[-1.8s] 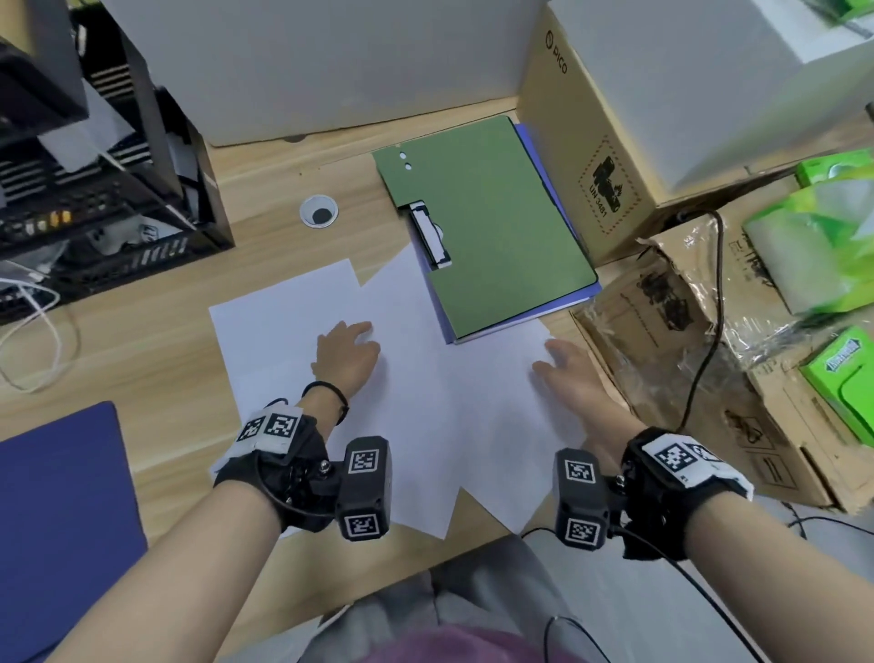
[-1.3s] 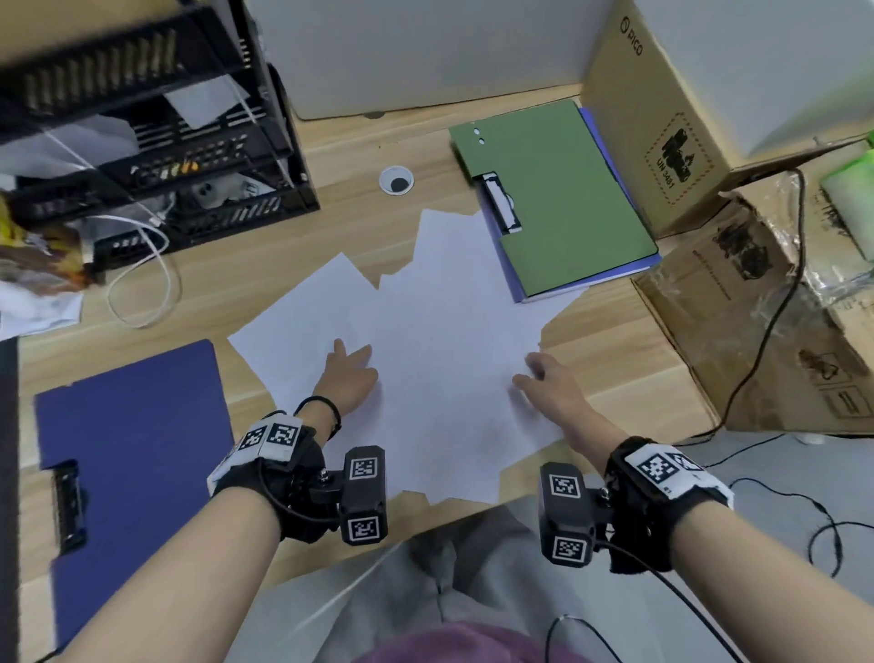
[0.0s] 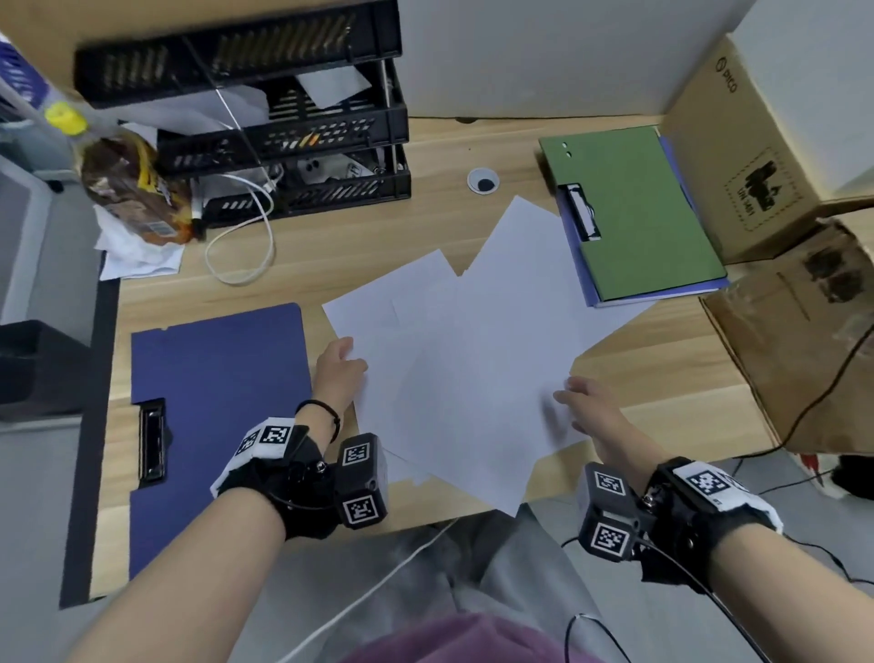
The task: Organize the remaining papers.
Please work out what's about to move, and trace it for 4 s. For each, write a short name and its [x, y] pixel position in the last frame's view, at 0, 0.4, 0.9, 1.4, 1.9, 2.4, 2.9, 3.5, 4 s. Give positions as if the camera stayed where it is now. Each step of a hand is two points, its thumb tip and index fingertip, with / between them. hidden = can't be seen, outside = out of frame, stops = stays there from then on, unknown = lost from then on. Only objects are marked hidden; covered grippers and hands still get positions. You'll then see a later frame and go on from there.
white paper sheets: [467, 355] [497, 345] [518, 337] [521, 338] [486, 365] [420, 407] [425, 434] [453, 409] [474, 383]
left hand: [359, 361]/[349, 340] [440, 305]/[433, 284] [507, 290]/[478, 260] [508, 281]/[501, 278] [441, 309]/[434, 316] [351, 373]/[346, 369] [360, 425]/[351, 404] [384, 364]/[375, 351] [428, 355]/[423, 338]
right hand: [557, 392]/[569, 381] [595, 352]/[594, 352] [618, 328]/[611, 320] [615, 334]/[605, 327] [563, 356]/[564, 348] [488, 378]/[491, 382] [500, 386]/[512, 395] [552, 389]/[551, 401] [527, 366]/[520, 370]

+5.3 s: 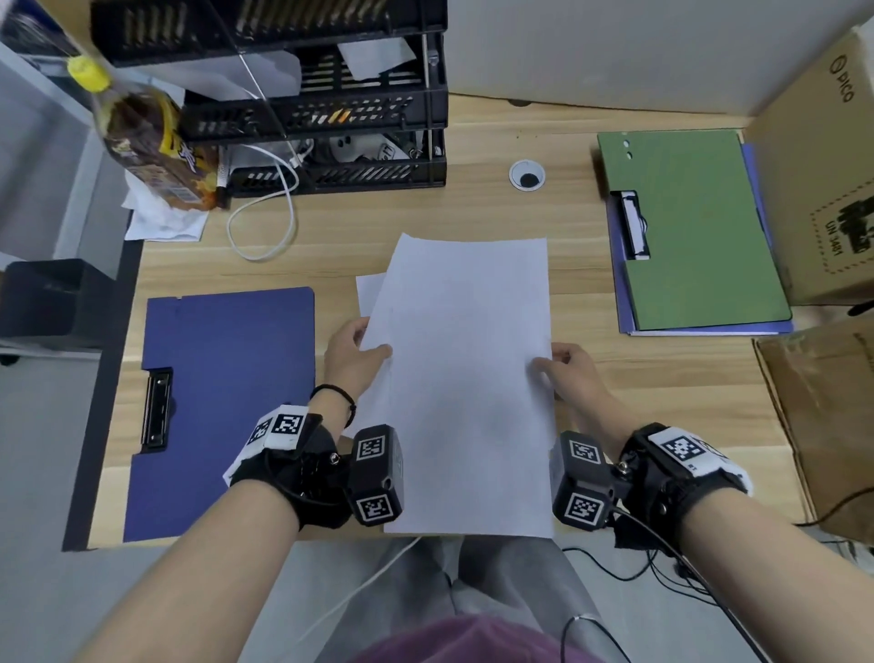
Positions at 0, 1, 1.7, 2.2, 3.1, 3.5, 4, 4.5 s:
white paper sheets: [464, 383] [490, 274] [439, 248] [453, 255] [452, 230] [459, 234] [448, 284] [389, 363]
dark blue folder: [223, 403] [223, 403] [223, 403] [223, 403] [223, 403] [223, 403] [223, 403] [239, 391]
left hand: [386, 345]/[375, 323] [427, 263]/[408, 241] [388, 239]/[369, 210] [381, 308]/[388, 273] [379, 281]/[382, 247] [390, 277]/[393, 245] [381, 279]/[394, 274] [251, 395]/[248, 376]
right hand: [534, 361]/[538, 353] [540, 265]/[539, 254] [497, 237]/[507, 207] [505, 273]/[507, 243] [530, 257]/[509, 227] [527, 281]/[503, 259] [502, 258]/[483, 265] [428, 329]/[415, 338]

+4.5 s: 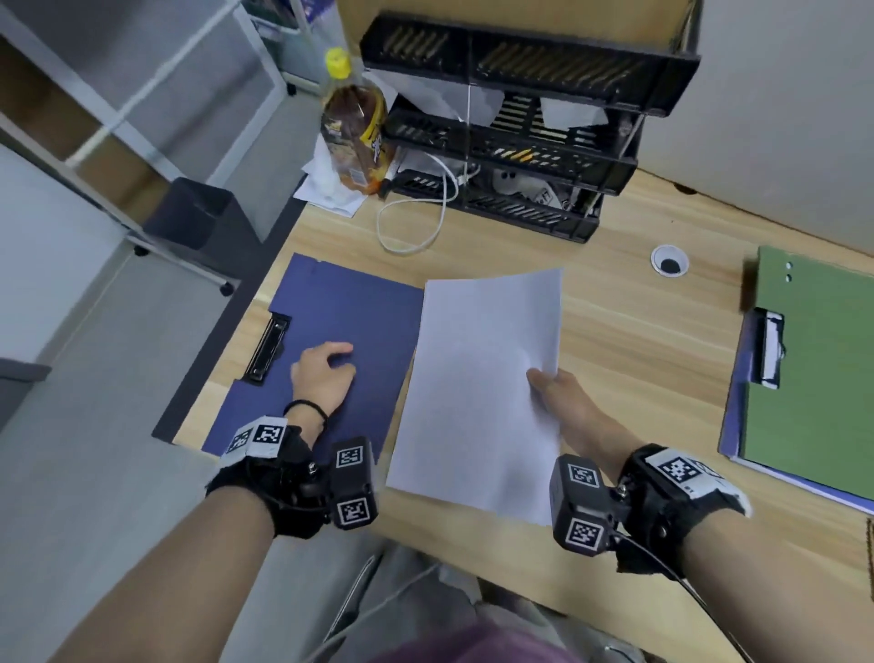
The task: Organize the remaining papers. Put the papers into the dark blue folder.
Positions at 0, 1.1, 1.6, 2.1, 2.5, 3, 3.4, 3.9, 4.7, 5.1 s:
white paper sheets: [482, 390] [573, 404] [588, 382] [451, 309] [442, 379] [491, 410] [537, 431] [548, 407] [533, 394] [534, 390]
dark blue folder: [335, 358] [492, 353] [491, 290] [558, 378] [457, 363] [436, 377] stops
left hand: [350, 368]/[352, 350] [484, 363]/[494, 354] [522, 345]/[505, 352] [393, 368]/[390, 404] [348, 350]/[358, 318] [398, 354]/[413, 354] [404, 367]/[404, 380] [473, 370]/[447, 349] [461, 366]/[453, 353] [459, 365]/[453, 351]
right hand: [531, 374]/[514, 376] [628, 411]/[616, 410] [652, 378]/[626, 376] [487, 305]/[468, 298] [484, 381]/[478, 386] [540, 404]/[533, 413] [593, 422]/[584, 424] [601, 396]/[584, 394] [590, 381]/[572, 380] [592, 378]/[572, 379]

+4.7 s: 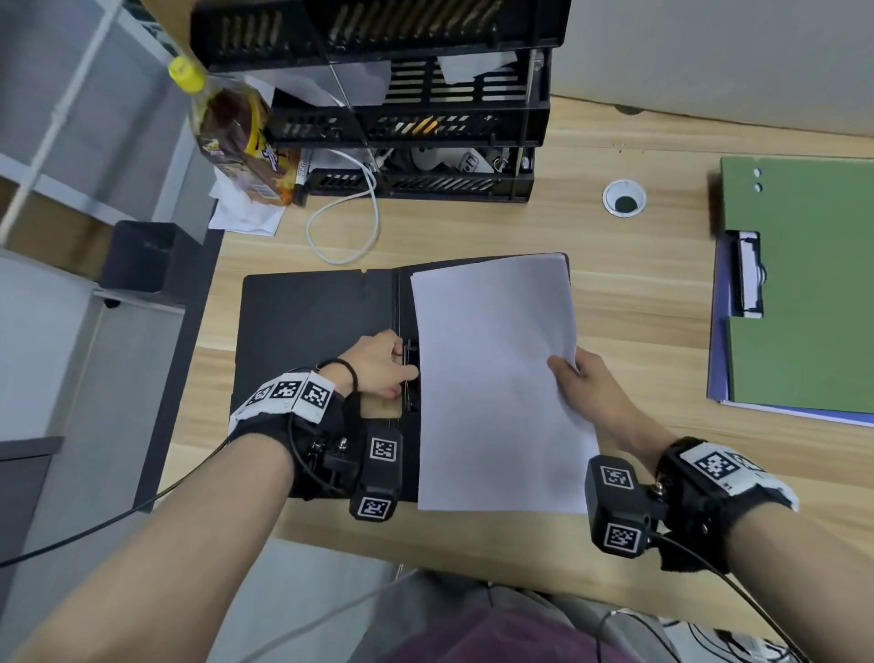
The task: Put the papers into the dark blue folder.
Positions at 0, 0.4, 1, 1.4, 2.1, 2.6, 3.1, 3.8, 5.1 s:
white paper sheets: [498, 383] [497, 380] [486, 374] [491, 378] [478, 375] [478, 375] [478, 375] hidden hidden
dark blue folder: [400, 383] [400, 383] [400, 383] [400, 383] [400, 383] [400, 380] [386, 373] [494, 373] [693, 272]
left hand: [416, 372]/[407, 358] [415, 372]/[407, 356] [420, 371]/[409, 356] [426, 373]/[409, 362] [307, 403]/[311, 390] [249, 455]/[228, 446] [266, 366]/[319, 370] [413, 367]/[413, 360] [644, 253]/[631, 231]
right hand: [554, 357]/[536, 359] [555, 354]/[535, 358] [537, 351]/[521, 349] [539, 358]/[528, 356] [442, 383]/[436, 375] [409, 408]/[414, 394] [364, 362]/[360, 378] [579, 390]/[583, 391] [754, 398]/[731, 386]

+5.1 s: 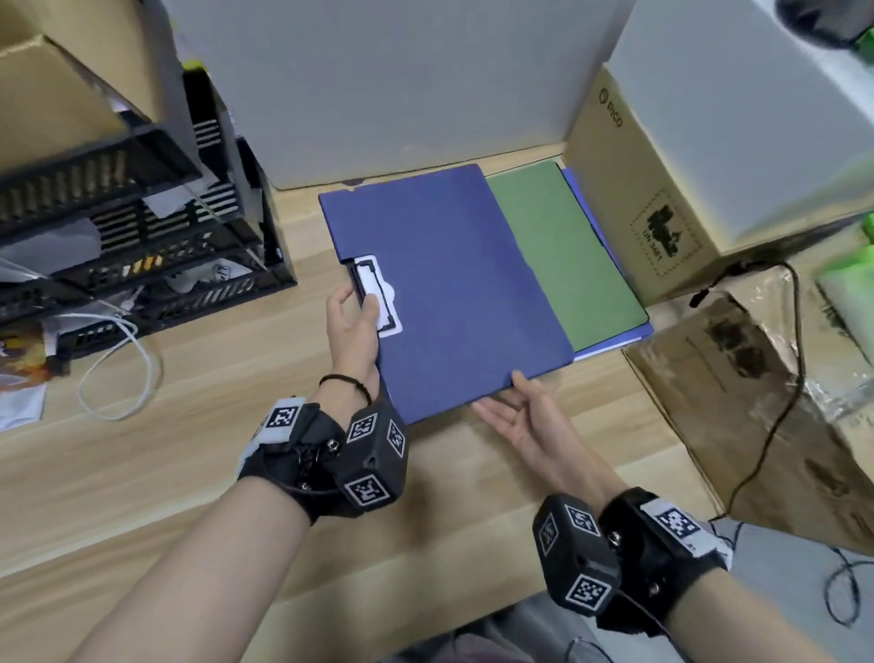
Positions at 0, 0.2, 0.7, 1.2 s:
dark blue folder: [444, 290] [476, 286] [515, 258] [540, 267]
left hand: [377, 298]/[362, 284] [423, 310]/[413, 278] [467, 312]/[449, 278] [495, 323]/[476, 284]
right hand: [511, 372]/[496, 369] [523, 357]/[515, 350] [551, 332]/[541, 336] [576, 343]/[577, 353]

